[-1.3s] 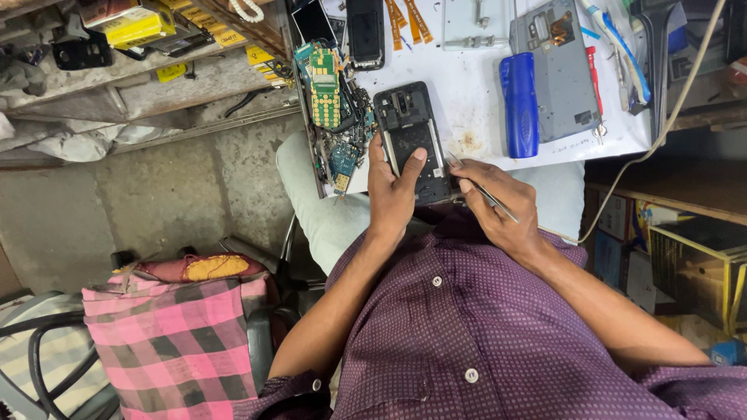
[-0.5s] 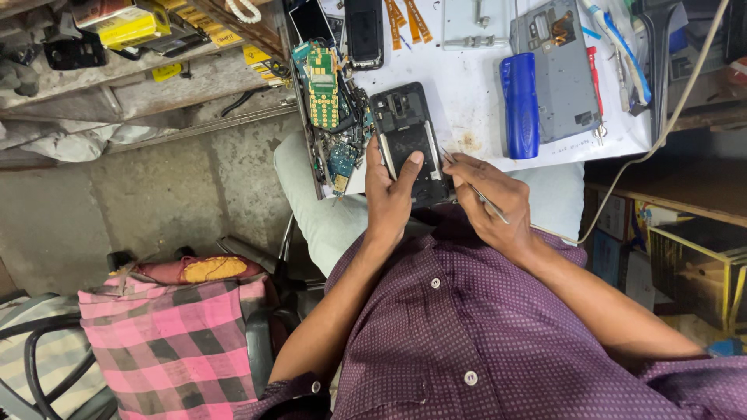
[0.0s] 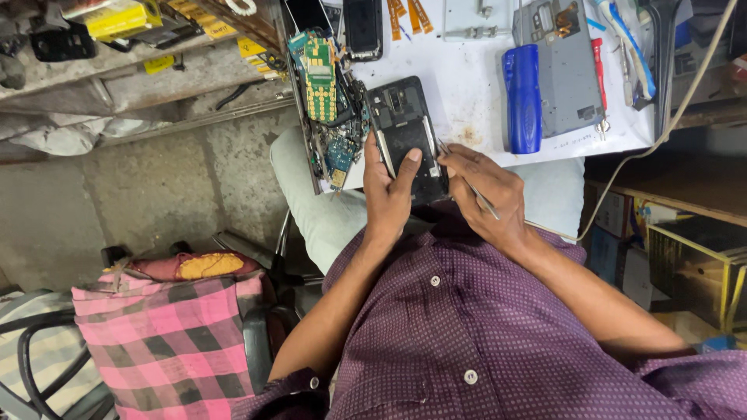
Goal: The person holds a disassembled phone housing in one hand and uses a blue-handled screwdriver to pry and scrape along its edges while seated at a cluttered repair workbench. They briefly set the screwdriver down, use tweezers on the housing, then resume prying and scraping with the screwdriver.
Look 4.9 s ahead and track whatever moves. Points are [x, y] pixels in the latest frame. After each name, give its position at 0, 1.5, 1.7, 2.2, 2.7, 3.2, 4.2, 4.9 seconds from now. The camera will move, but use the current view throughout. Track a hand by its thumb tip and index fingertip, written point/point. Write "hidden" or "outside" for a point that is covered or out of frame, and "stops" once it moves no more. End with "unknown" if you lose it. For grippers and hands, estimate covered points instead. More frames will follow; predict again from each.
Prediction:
black phone housing: [407, 140] [416, 173] [415, 174] stops
metal tweezers: [468, 182] [510, 170] [508, 169] [502, 175] [500, 180] [490, 200] [486, 204] [482, 199]
left hand: [416, 150]/[391, 119] [415, 179]/[400, 128] [416, 180]/[400, 128] [411, 178]/[396, 128] [410, 179]/[394, 131] [412, 178]/[394, 131] [409, 184]/[391, 137] [408, 181]/[389, 134]
right hand: [456, 171]/[447, 154] [479, 161]/[482, 155] [476, 160]/[479, 155] [470, 161]/[473, 157] [465, 173]/[470, 169] [456, 191]/[459, 187] [452, 201]/[455, 197] [450, 203]/[453, 199]

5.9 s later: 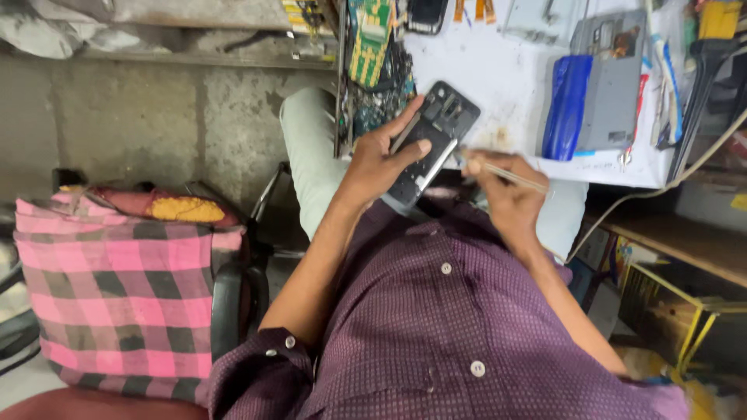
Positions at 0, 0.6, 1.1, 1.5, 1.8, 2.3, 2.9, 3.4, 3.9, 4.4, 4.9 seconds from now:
black phone housing: [430, 144] [442, 124] [475, 93] [474, 86] [468, 84] [459, 81] [456, 83] [456, 81] [453, 84] [457, 87] [454, 95]
metal tweezers: [502, 171] [533, 174] [534, 171] [530, 171] [521, 167] [527, 157] [518, 133] [517, 123] [510, 153] [547, 181] [570, 202]
left hand: [427, 145]/[419, 94] [438, 133]/[424, 95] [479, 105]/[444, 69] [479, 95]/[438, 94] [476, 94]/[436, 93] [463, 90]/[425, 95] [460, 92]/[423, 101] [461, 90]/[424, 101] [457, 94]/[419, 101] [461, 98]/[429, 103] [471, 115]/[470, 92]
right hand: [470, 173]/[471, 172] [506, 169]/[519, 163] [518, 160]/[524, 149] [512, 163]/[516, 150] [505, 155]/[509, 140] [508, 142]/[513, 128] [500, 121]/[505, 107] [500, 110]/[505, 101] [492, 141]/[495, 133] [524, 166]/[528, 158] [550, 181]/[555, 174]

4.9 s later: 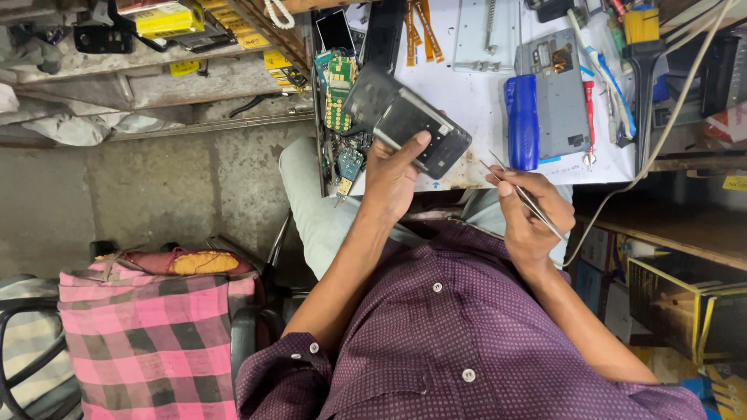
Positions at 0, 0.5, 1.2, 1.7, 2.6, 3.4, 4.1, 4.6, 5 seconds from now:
black phone housing: [407, 121] [399, 138] [398, 131] [398, 134] [375, 153] [373, 155] [393, 108] [428, 141] [428, 153]
metal tweezers: [524, 198] [484, 182] [472, 170] [496, 162] hidden hidden [591, 137] stops
blue-handled screwdriver: [522, 121] [522, 121] [522, 121] [522, 121] [522, 121] [592, 136] [512, 230] [502, 229] [504, 233]
left hand: [425, 136]/[421, 117] [423, 147]/[405, 112] [420, 136]/[408, 113] [419, 140]/[415, 127] [391, 169]/[388, 156] [389, 170]/[384, 156] [398, 121]/[385, 88] [421, 147]/[419, 106] [422, 158]/[424, 117]
right hand: [503, 182]/[507, 175] [470, 173]/[470, 156] [460, 154]/[458, 138] [484, 159]/[495, 147] [508, 135]/[534, 107] [584, 141]/[581, 104] [512, 213]/[491, 201] [482, 240]/[489, 208] [481, 246]/[493, 210]

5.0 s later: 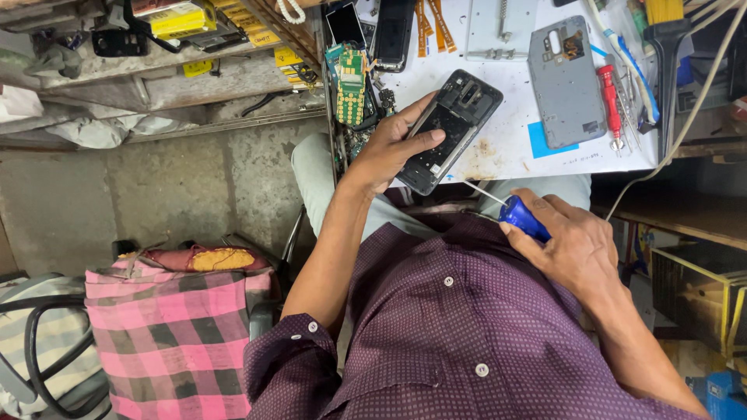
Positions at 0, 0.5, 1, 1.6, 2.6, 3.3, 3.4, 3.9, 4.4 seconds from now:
black phone housing: [449, 132] [449, 138] [448, 141] [450, 149] stops
blue-handled screwdriver: [526, 220] [519, 223] [519, 223] [542, 209] [552, 203] [570, 189] [565, 192] [560, 196] [566, 198]
left hand: [443, 137]/[444, 95] [443, 142]/[446, 101] [442, 144]/[445, 106] [445, 151]/[451, 114] stops
right hand: [507, 228]/[519, 190] [501, 231]/[513, 192] [502, 234]/[512, 195] [523, 216]/[537, 179] [535, 207]/[553, 172] [545, 199]/[566, 163] [543, 200]/[564, 163] [540, 203]/[558, 168] [546, 200]/[566, 167]

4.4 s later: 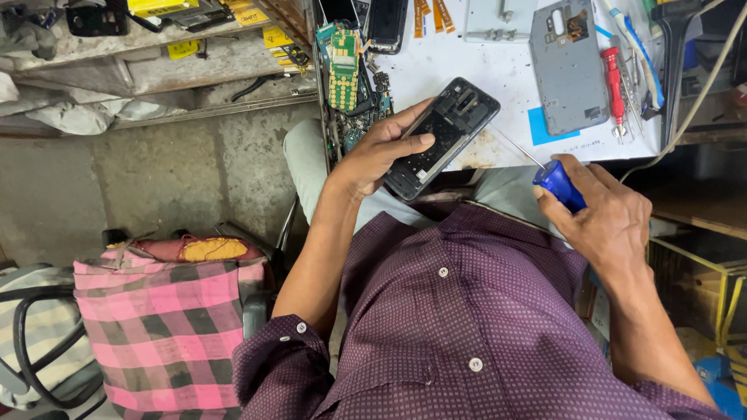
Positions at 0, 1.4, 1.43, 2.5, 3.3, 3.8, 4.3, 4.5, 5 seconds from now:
black phone housing: [440, 139] [448, 132] [448, 132] [449, 128] [450, 127] [410, 96] [422, 96] stops
blue-handled screwdriver: [560, 187] [526, 213] [528, 212] [515, 229] [517, 227] [529, 216] [517, 210] stops
left hand: [432, 140]/[440, 100] [441, 136]/[442, 96] [441, 136]/[442, 95] [442, 132]/[440, 93] [444, 130]/[439, 87] [423, 115]/[410, 94] [435, 117]/[421, 94] stops
right hand: [540, 189]/[562, 154] [508, 220]/[525, 182] [508, 221]/[524, 183] [495, 240]/[507, 202] [502, 232]/[514, 195] [514, 219]/[530, 196] [500, 212]/[510, 190] stops

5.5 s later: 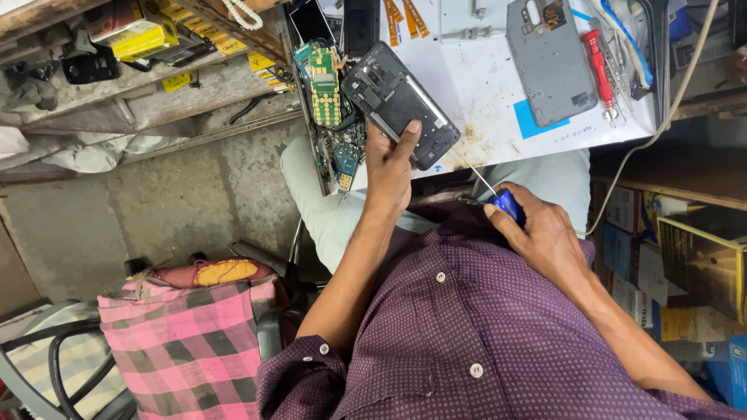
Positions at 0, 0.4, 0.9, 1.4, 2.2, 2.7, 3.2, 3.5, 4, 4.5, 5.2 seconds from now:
blue-handled screwdriver: [508, 209] [522, 206] [515, 206] [514, 208] [502, 194] [506, 194] [490, 183] [491, 182] [487, 171] [486, 161] [477, 145]
left hand: [417, 125]/[398, 100] [418, 125]/[400, 99] [419, 127]/[402, 99] [422, 131]/[407, 106] [421, 132]/[407, 104] [420, 129]/[406, 100] [419, 130]/[398, 103] [416, 129]/[397, 105] [421, 132]/[405, 107] [426, 134]/[410, 111] [429, 133]/[412, 109]
right hand: [489, 210]/[501, 192] [504, 208]/[515, 186] [498, 206]/[508, 189] [496, 207]/[505, 190] [485, 191]/[490, 178] [489, 193]/[492, 182] [474, 179]/[475, 167] [473, 179]/[475, 165] [468, 166]/[467, 159] [463, 156]/[465, 146] [456, 141]/[456, 126]

